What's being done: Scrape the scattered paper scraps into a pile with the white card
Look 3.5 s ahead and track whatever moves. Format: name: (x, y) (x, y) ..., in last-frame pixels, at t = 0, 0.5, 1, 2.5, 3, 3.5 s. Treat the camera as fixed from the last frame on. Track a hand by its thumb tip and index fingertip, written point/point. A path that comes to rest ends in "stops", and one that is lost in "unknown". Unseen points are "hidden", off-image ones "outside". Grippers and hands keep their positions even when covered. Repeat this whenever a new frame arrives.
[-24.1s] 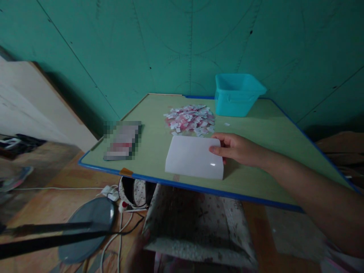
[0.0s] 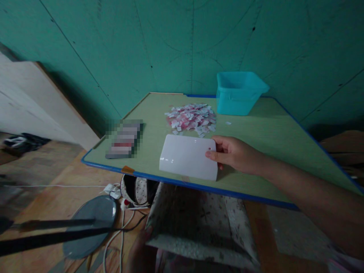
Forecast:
white card: (188, 157) (187, 159) (186, 162) (208, 129) (204, 129) (203, 131)
patterned fabric bin: hidden (200, 225) (201, 224) hidden hidden (177, 221)
right hand: (206, 154)/(204, 153) (204, 157)/(202, 155) (204, 160)/(205, 160) (221, 124)/(221, 124) (218, 125)/(216, 124) (219, 125)/(215, 123)

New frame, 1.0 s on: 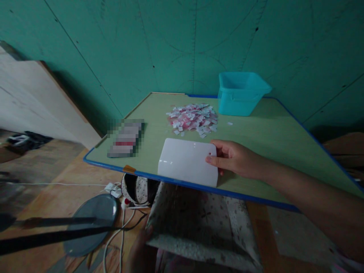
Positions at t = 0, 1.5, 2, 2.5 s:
white card: (188, 162) (210, 129) (206, 129) (205, 131)
patterned fabric bin: (202, 224) hidden hidden (177, 220)
right hand: (205, 160)/(207, 160) (223, 124)/(223, 125) (219, 125)/(218, 124) (221, 126)/(217, 123)

